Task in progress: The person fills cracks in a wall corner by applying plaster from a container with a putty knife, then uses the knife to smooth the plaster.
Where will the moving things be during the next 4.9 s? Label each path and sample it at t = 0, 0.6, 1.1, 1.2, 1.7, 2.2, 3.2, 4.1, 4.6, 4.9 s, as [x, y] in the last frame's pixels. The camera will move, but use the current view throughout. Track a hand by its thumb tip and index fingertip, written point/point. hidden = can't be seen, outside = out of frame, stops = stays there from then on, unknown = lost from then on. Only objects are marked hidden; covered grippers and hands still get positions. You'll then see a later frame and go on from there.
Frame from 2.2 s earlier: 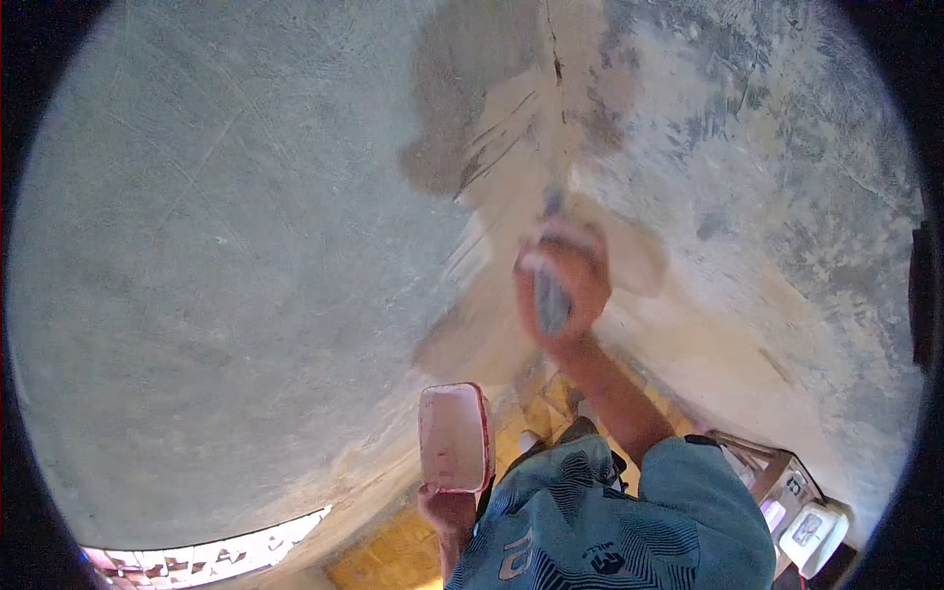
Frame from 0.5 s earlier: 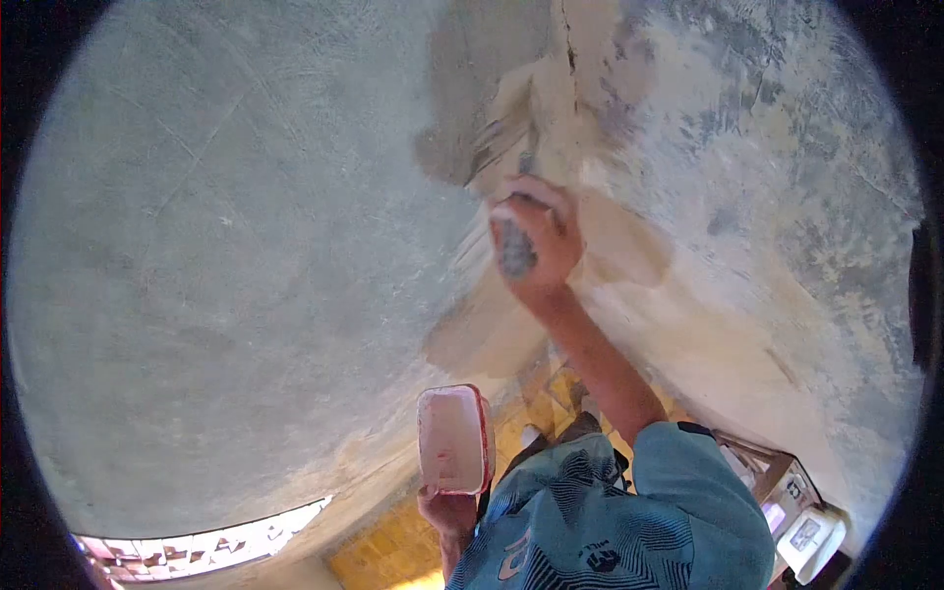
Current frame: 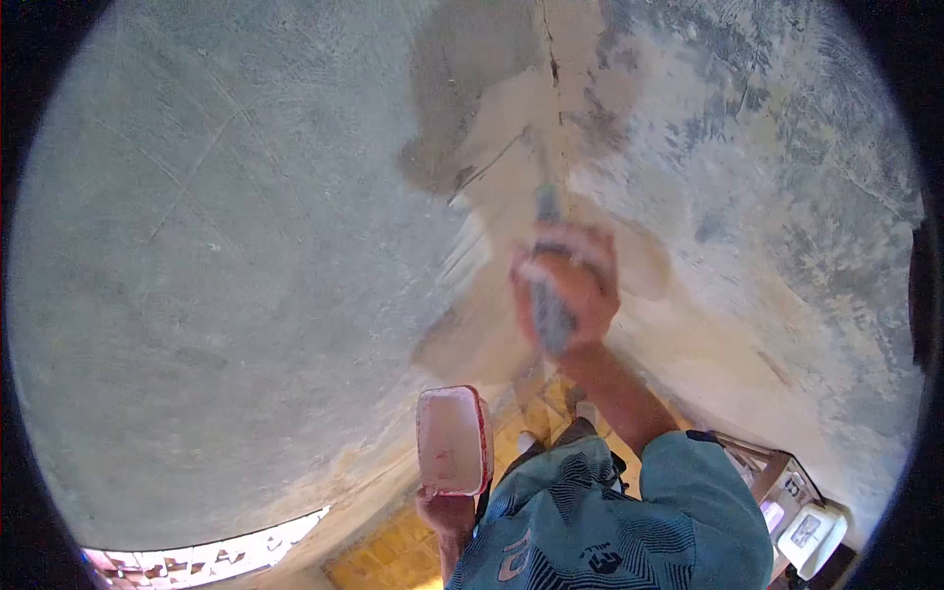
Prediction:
red plastic plaster container: [453, 441] [448, 447] [446, 446] [447, 446] [446, 447] [455, 424] [457, 398] [456, 400] [450, 396] [448, 395]
putty knife with gray-green handle: [547, 211] [490, 206] [502, 239] [539, 183] [467, 218] [527, 347] [571, 483] [547, 439] [576, 445] [625, 414]
left hand: [427, 485]/[434, 454] [424, 490]/[432, 458] [421, 488]/[429, 454] [422, 490]/[431, 456] [417, 488]/[429, 461] [425, 471]/[435, 438] [417, 443]/[433, 395] [415, 443]/[430, 392] [401, 438]/[422, 396] [405, 441]/[422, 391]
right hand: [512, 267]/[522, 262] [461, 256]/[461, 251] [470, 315]/[476, 313] [504, 227]/[514, 220] [445, 265]/[442, 264] [585, 384]/[590, 342] [607, 522]/[601, 525] [591, 479]/[582, 474] [617, 484]/[607, 493] [661, 453]/[660, 447]

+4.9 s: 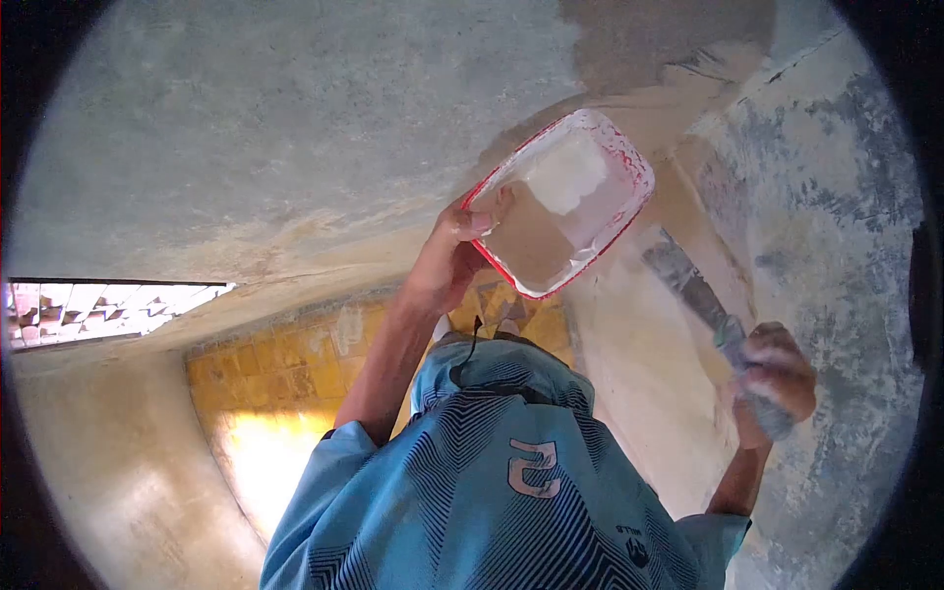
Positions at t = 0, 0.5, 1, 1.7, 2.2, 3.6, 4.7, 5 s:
red plastic plaster container: [559, 202] [564, 213] [566, 217] [539, 285] [531, 289] [531, 234] [545, 231] [523, 244]
putty knife with gray-green handle: [723, 327] [696, 263] [764, 275] [528, 242] [499, 241] [542, 185] [682, 231] [758, 228]
left hand: [485, 218]/[509, 184] [503, 246]/[515, 186] [517, 249]/[520, 184] [534, 271]/[526, 210] [524, 253]/[521, 226] [513, 237]/[500, 215] [498, 240]/[510, 223] [482, 258]/[498, 234]
right hand: [724, 382]/[747, 370] [738, 294]/[739, 273] [808, 294]/[830, 263] [570, 264]/[533, 219] [526, 265]/[497, 216] [531, 147]/[532, 151] [737, 241]/[725, 229] [768, 286]/[776, 265]

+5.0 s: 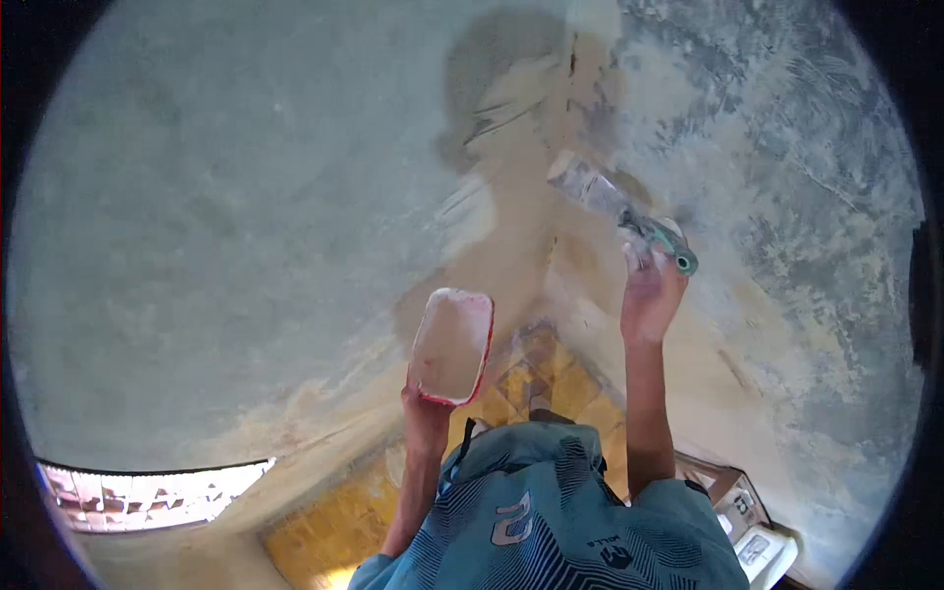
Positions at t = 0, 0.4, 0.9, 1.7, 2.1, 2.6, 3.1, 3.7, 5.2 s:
red plastic plaster container: [451, 347] [437, 365] [404, 381] [396, 379] [400, 380] [393, 385] stops
putty knife with gray-green handle: [624, 212] [591, 162] [547, 151] [506, 184] [559, 150] [470, 201] [544, 166] [463, 251] [459, 254]
left hand: [422, 373]/[431, 349] [401, 390]/[414, 368] [377, 411]/[386, 390] [356, 410]/[373, 388] [361, 407]/[378, 386] [358, 413]/[369, 391] stops
right hand: [664, 253]/[665, 227] [586, 202]/[607, 177] [520, 188]/[539, 166] [477, 223]/[495, 210] [531, 179]/[552, 164] [429, 252]/[447, 229] [517, 190]/[530, 183] [424, 302]/[444, 276] [427, 307]/[440, 283]

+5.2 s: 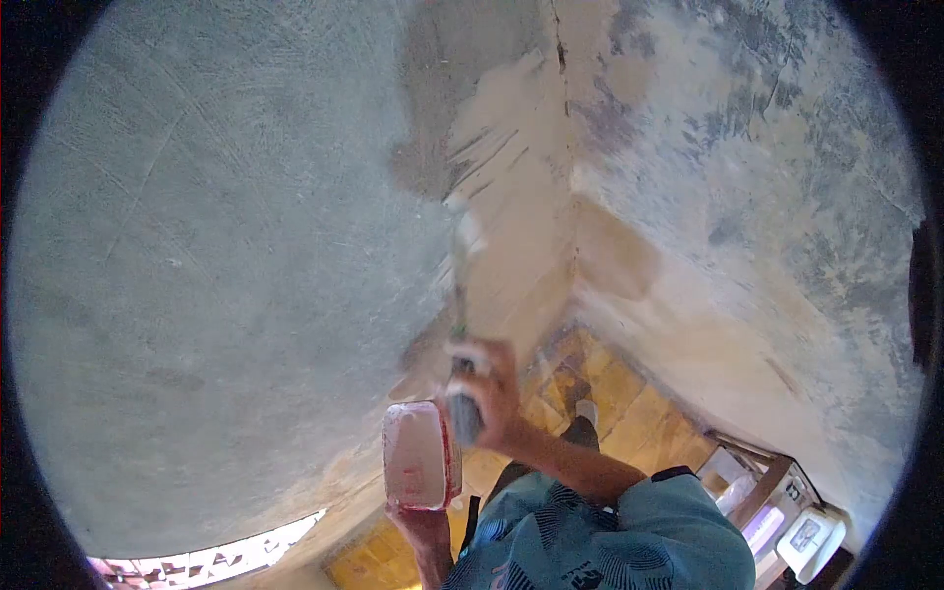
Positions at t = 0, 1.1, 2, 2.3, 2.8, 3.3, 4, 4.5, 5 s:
red plastic plaster container: [420, 456] [421, 454] [436, 434] [459, 408] [455, 400] [464, 407] [468, 433] [472, 431] [461, 429]
putty knife with gray-green handle: [460, 335] [502, 299] [515, 371] [509, 467] [577, 487] [512, 464] [422, 466] [438, 441] [459, 405]
left hand: [385, 493]/[400, 463] [385, 496]/[399, 464] [407, 470]/[416, 445] [405, 444]/[426, 408] [407, 443]/[433, 400] [450, 446]/[431, 399] [462, 451]/[437, 415] [472, 450]/[437, 418] [468, 459]/[431, 427]
right hand: [435, 400]/[443, 380] [473, 360]/[483, 342] [524, 417]/[543, 385] [550, 517]/[536, 491] [627, 524]/[594, 529] [541, 490]/[490, 455] [399, 477]/[398, 430] [414, 432]/[413, 424] [407, 370]/[436, 380]

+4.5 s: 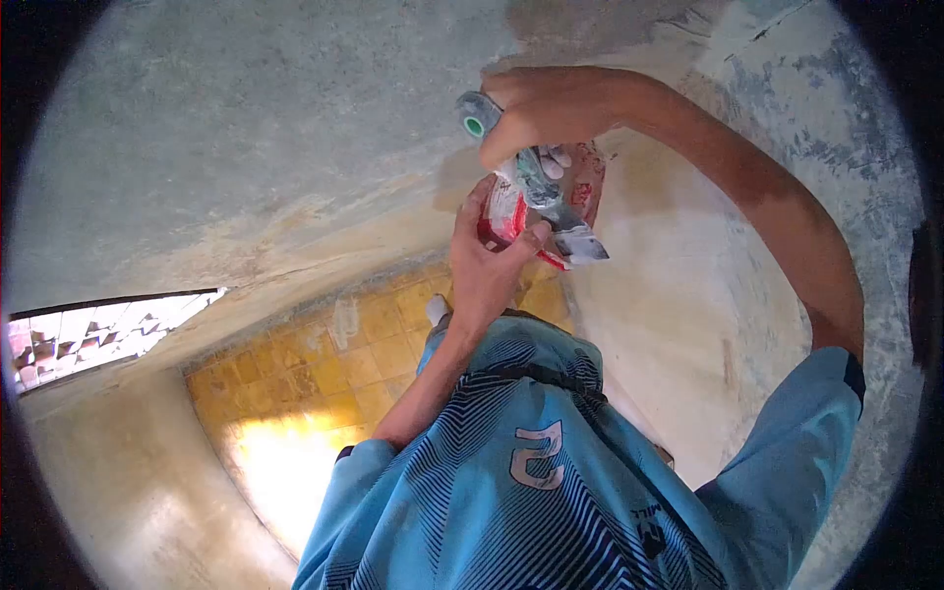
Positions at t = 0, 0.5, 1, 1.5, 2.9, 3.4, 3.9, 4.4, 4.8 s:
red plastic plaster container: [543, 209] [547, 196] [549, 176] [492, 196] [424, 228] [432, 225] [434, 231] [432, 240] [427, 240]
putty knife with gray-green handle: [538, 186] [580, 165] [626, 171] [717, 160] [690, 74] [689, 88] [605, 64] [678, 85] [600, 90]
left hand: [542, 226]/[499, 183] [543, 230]/[497, 184] [525, 215]/[480, 181] [455, 219]/[461, 195] [373, 247]/[394, 227] [381, 244]/[404, 228] [394, 251]/[413, 233] [386, 260]/[401, 239] [391, 267]/[396, 246]
right hand: [519, 162]/[519, 155] [561, 97]/[570, 129] [659, 125]/[645, 127] [747, 209]/[747, 183] [645, 72]/[673, 70] [633, 82]/[668, 80] [540, 82]/[582, 59] [630, 82]/[658, 84] [533, 113]/[578, 90]

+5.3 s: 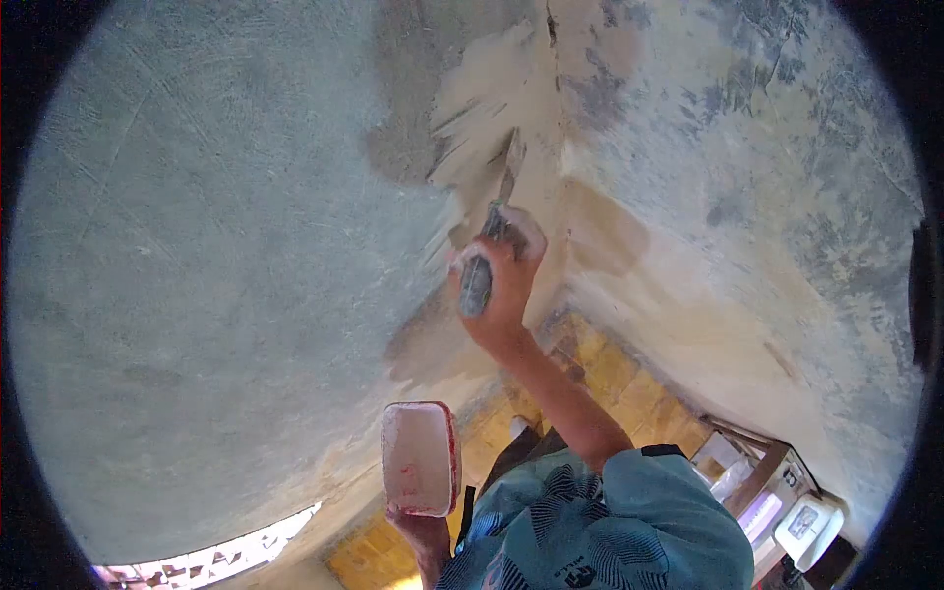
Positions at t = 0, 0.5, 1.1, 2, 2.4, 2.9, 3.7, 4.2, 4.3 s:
red plastic plaster container: [420, 459] [422, 458] [423, 457] [423, 456] [425, 457] [441, 437] [493, 376] [488, 384] [486, 385]
putty knife with gray-green handle: [497, 215] [524, 227] [453, 309] [482, 265] [477, 213] [517, 320] [609, 450] [635, 301] [622, 309]
left hand: [392, 497]/[403, 465] [397, 494]/[402, 468] [390, 497]/[400, 467] [395, 499]/[405, 468] [400, 495]/[407, 468] [408, 478]/[420, 450] [447, 421]/[447, 375] [463, 434]/[435, 381] [462, 437]/[431, 382]
right hand: [457, 264]/[470, 234] [477, 275]/[492, 263] [428, 365]/[435, 355] [431, 328]/[446, 301] [429, 277]/[445, 244] [571, 356]/[561, 333] [661, 487]/[624, 485] [703, 290]/[674, 275] [681, 303]/[658, 290]

